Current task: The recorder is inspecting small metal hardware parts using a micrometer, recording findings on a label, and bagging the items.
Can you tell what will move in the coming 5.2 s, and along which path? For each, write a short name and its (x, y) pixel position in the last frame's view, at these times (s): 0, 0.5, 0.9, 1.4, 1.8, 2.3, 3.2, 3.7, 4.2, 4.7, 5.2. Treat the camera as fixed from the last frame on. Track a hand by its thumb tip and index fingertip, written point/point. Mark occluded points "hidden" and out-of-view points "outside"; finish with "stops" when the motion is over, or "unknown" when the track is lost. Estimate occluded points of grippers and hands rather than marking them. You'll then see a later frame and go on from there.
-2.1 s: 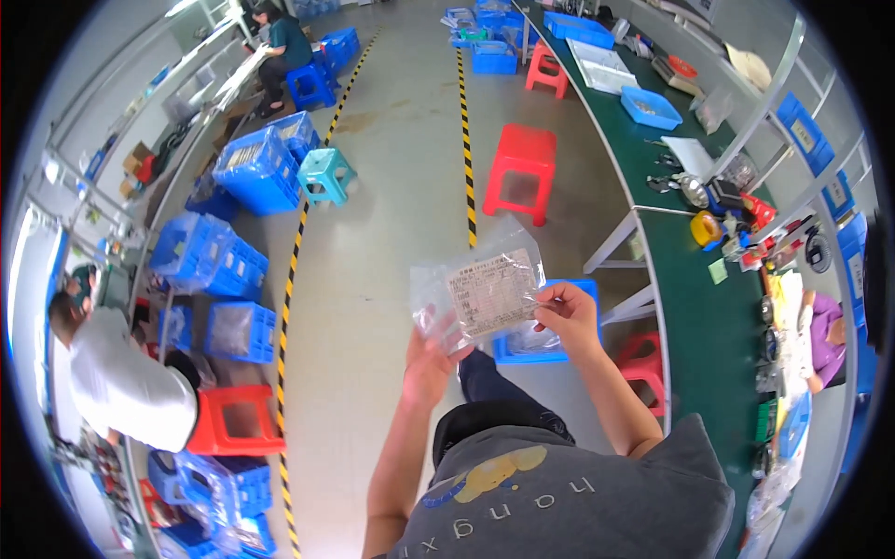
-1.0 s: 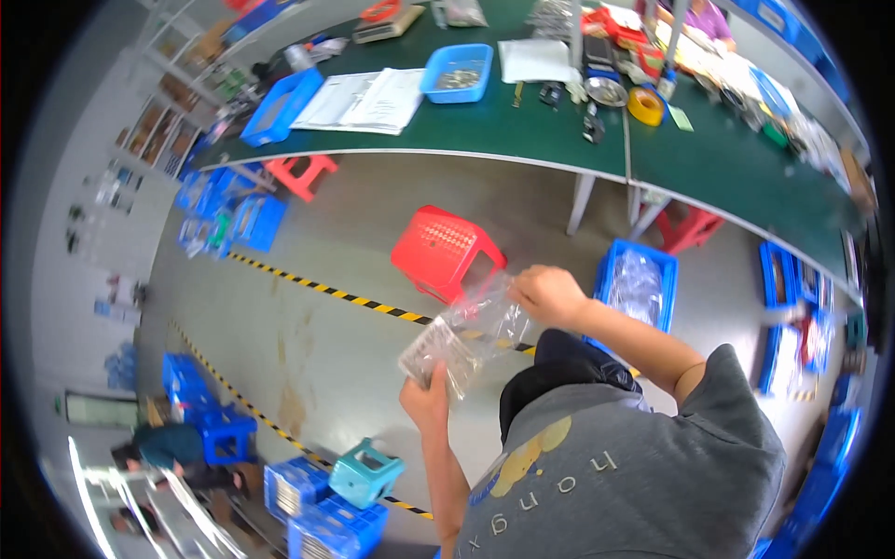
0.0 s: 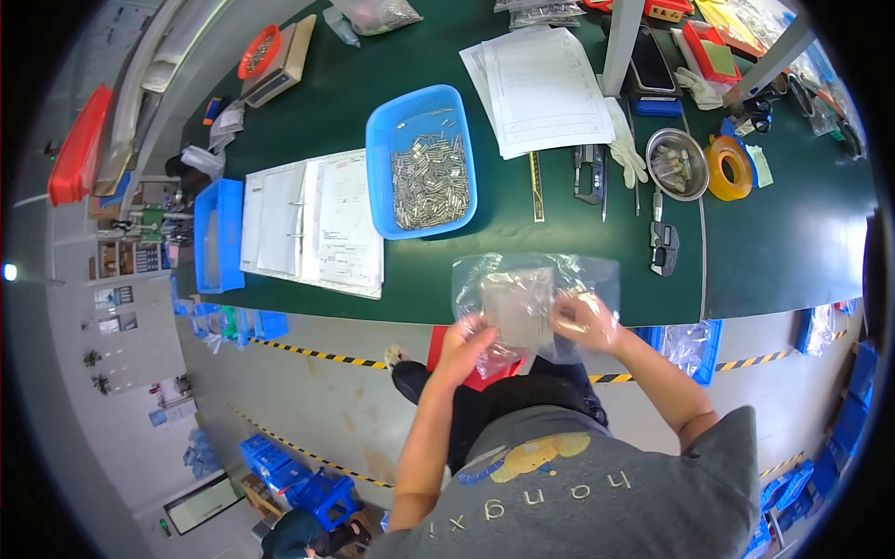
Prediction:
clear plastic bag of metal parts: (531, 307) (475, 286) (460, 297) (459, 282) (448, 271) (448, 264) (451, 273) (449, 275) (464, 267) stops
beige printed card in plastic sleeve: (517, 307) (542, 281) (457, 279) (476, 272) (568, 264) (544, 263) (460, 245) (482, 235) (738, 151) (724, 64) (727, 19)
left hand: (489, 330)/(494, 317) (434, 287)/(425, 262) (448, 303)/(447, 278) (445, 299)/(442, 276) (423, 290)/(415, 267) (471, 290)/(467, 270) (434, 281)/(431, 264) (441, 292)/(432, 257) (404, 293)/(396, 276) (407, 302)/(396, 288) (410, 300)/(397, 285)
right hand: (556, 321)/(559, 315) (568, 307)/(574, 309) (492, 278)/(501, 280) (508, 270)/(517, 267) (592, 292)/(589, 293) (568, 283)/(567, 285) (481, 276)/(474, 278) (503, 260)/(498, 261) (720, 176)/(713, 165) (729, 82)/(722, 82) (750, 64)/(743, 61)

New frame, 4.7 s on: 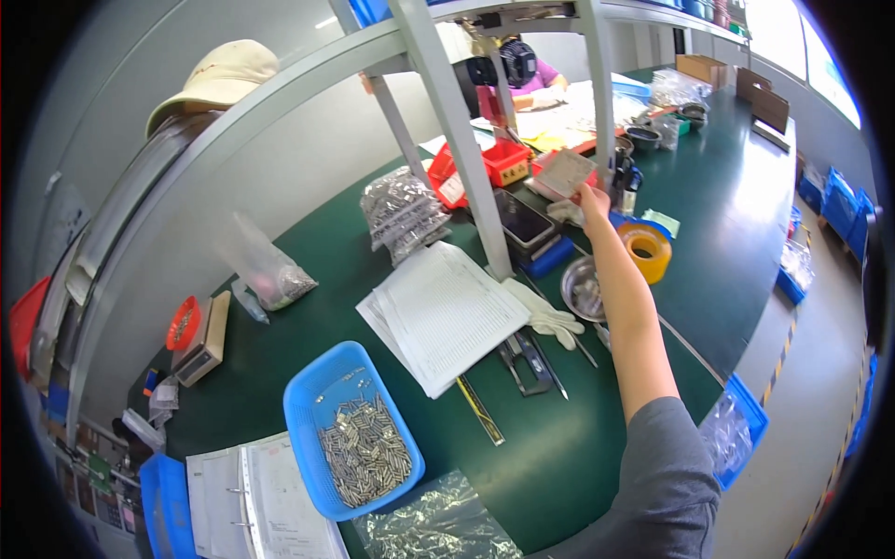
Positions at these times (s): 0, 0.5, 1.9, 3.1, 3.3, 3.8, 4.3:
beige printed card in plastic sleeve: (564, 175) (533, 120) (409, 553) stops
white work glove: (565, 211) (553, 191) (462, 489) (428, 527) (431, 501) (499, 453) (564, 300)
left hand: outside outside (456, 558)/(364, 553) (465, 557)/(378, 548) (463, 556)/(376, 548) (463, 558)/(377, 549) outside/(367, 555)
right hand: (577, 185)/(573, 192) (572, 138)/(566, 143) (426, 525)/(410, 525) (434, 545)/(421, 540) (440, 535)/(428, 529) (472, 464)/(465, 460) (563, 280)/(551, 274)

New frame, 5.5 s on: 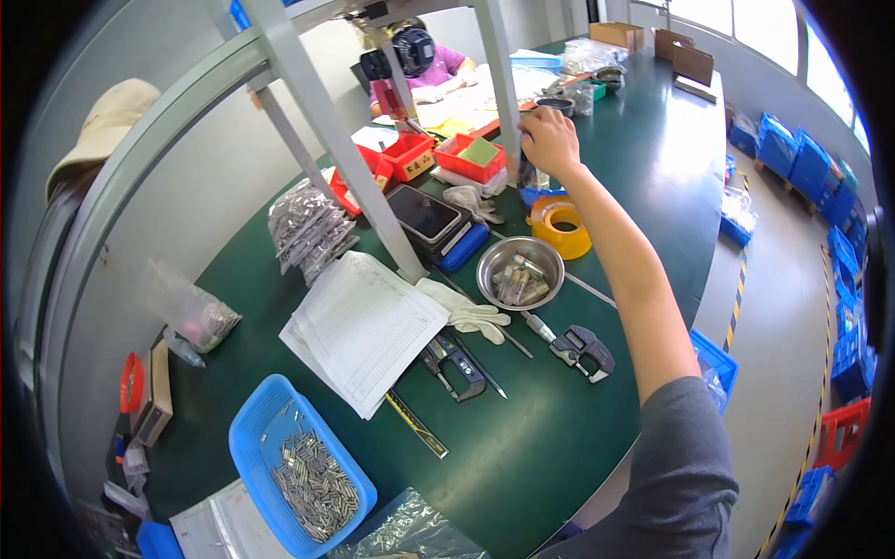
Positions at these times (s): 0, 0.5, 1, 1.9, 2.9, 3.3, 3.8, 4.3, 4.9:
clear plastic bag of metal parts: (408, 532) (408, 532) (408, 532) (408, 532) outside stops
black pen: hidden hidden (492, 320) outside (443, 535) (412, 550) (437, 539) (448, 551) (450, 556)
right hand: (532, 134)/(530, 125) (532, 108)/(538, 105) (521, 266)/(514, 266) outside (435, 532)/(401, 523) (382, 553)/(396, 554) (406, 552)/(411, 545) (418, 556)/(424, 552) (419, 558)/(424, 553)

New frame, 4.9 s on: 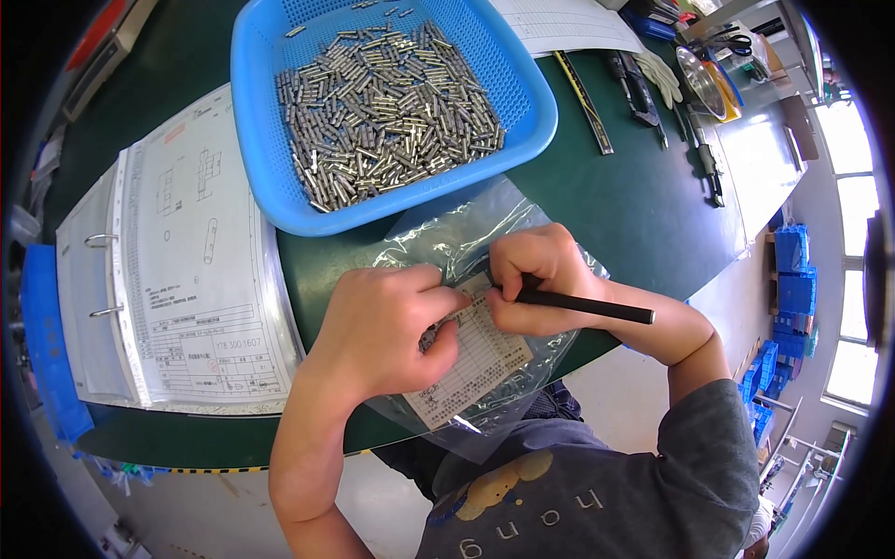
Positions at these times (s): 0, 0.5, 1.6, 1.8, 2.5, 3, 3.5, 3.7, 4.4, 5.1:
black pen: (573, 302) (580, 295) (590, 290) (586, 226) (567, 206) (575, 223) (550, 210) (543, 213) (555, 193) (544, 189)
left hand: (441, 328)/(455, 310) (441, 332)/(457, 309) (444, 340)/(463, 308) (437, 330)/(448, 303) (398, 262)/(365, 302) (398, 252)/(368, 294) (384, 265)/(355, 302) (382, 269)/(355, 305) (394, 252)/(380, 262) (324, 271)/(321, 287)
right hand: (494, 299)/(526, 289) (499, 290)/(510, 279) (502, 296)/(536, 287) (558, 204)/(555, 232) (560, 151)/(555, 206) (567, 149)/(562, 235) (530, 159)/(518, 233) (518, 171)/(512, 231) (531, 199)/(518, 212) (510, 186)/(509, 166)

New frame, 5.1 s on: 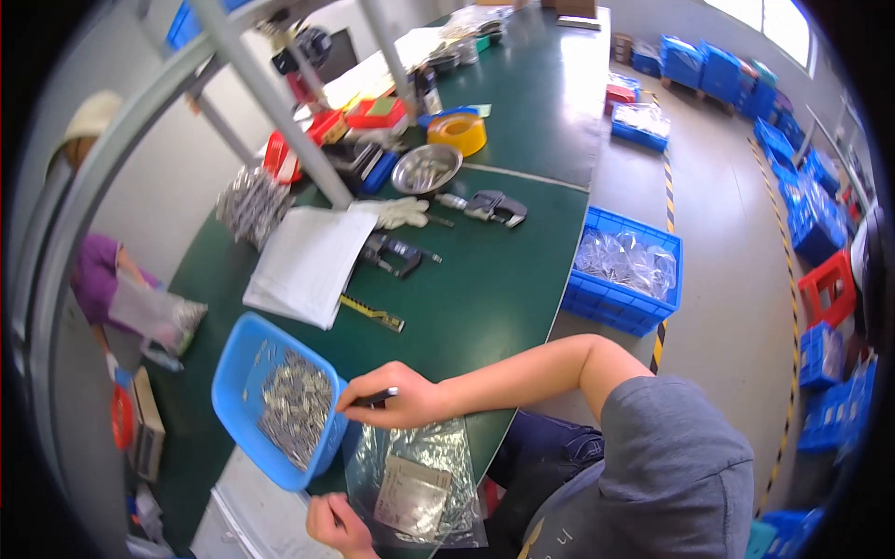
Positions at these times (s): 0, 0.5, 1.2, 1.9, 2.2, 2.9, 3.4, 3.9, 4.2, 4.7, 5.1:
clear plastic bag of metal parts: (417, 478) (417, 478) (417, 478) (412, 468) (406, 478) (397, 483) stops
beige printed card in plastic sleeve: (413, 498) (413, 498) (413, 498) (411, 488) (403, 501) (395, 503) stops
black pen: (372, 398) (509, 138) (487, 107) (477, 214) (464, 332) (427, 395) (433, 394) (429, 378) (448, 401) (471, 384) (479, 382)
green paper label: hidden (479, 104) (464, 121) (520, 100) (390, 340) (421, 445) (424, 445) (425, 436) (416, 452) (404, 434) (404, 434)
left hand: (330, 500)/(341, 507) outside outside (470, 521)/(461, 546) (453, 525)/(446, 541) (490, 448)/(465, 431) (494, 449)/(467, 431) (494, 446)/(469, 428) (490, 459)/(463, 442) (469, 433)/(442, 428) (479, 445)/(425, 428)
right hand: (353, 416)/(343, 409) (503, 137)/(502, 130) (485, 126)/(488, 121) (528, 102)/(532, 91) (441, 330)/(432, 327) (401, 421)/(427, 424) (406, 421)/(435, 419) (409, 414)/(429, 409) (420, 419)/(435, 428) (436, 406)/(468, 430) (447, 416)/(475, 433)

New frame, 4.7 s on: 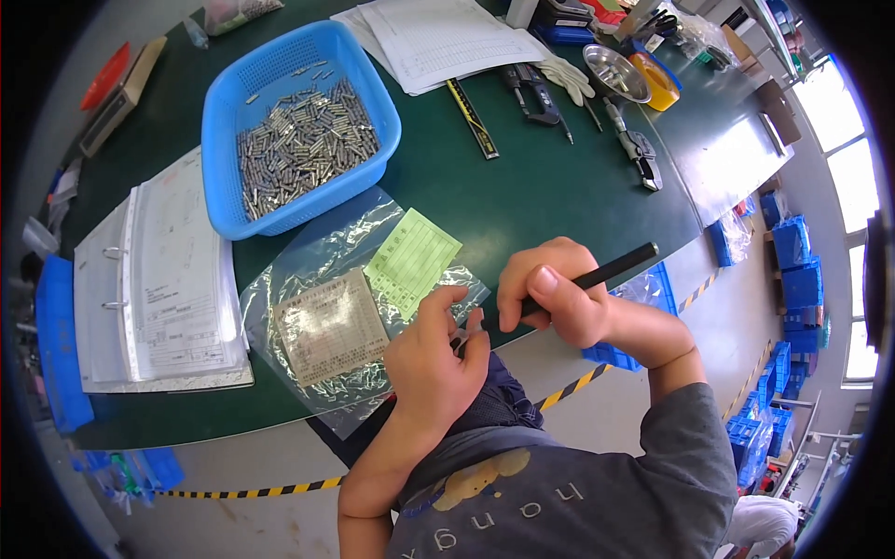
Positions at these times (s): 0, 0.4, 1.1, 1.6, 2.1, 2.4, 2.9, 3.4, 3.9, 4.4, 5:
black pen: (580, 284) (575, 287) (566, 301) (548, 357) (677, 65) (679, 22) (654, 32) hidden hidden hidden hidden
black pen: hidden hidden hidden hidden hidden hidden hidden (677, 20) (576, 195) (570, 240) (499, 245)
left hand: (476, 319)/(461, 292) (476, 338)/(447, 277) (500, 335)/(478, 267) (531, 345)/(494, 279) (511, 353)/(514, 289) (487, 355)/(503, 299) (524, 351)/(503, 299) (509, 339)/(513, 297) (540, 333)/(521, 288) (483, 378)/(465, 376) (506, 348)/(463, 328)
right hand: (532, 274)/(515, 322) (526, 293)/(520, 333) (523, 304)/(521, 338) (508, 362)/(498, 347) (678, 54)/(665, 53) (674, 18)/(674, 28) (663, 13)/(648, 18) (693, 17)/(692, 15) (642, 162)/(643, 144) (522, 251)/(512, 270) (429, 272)/(452, 260)

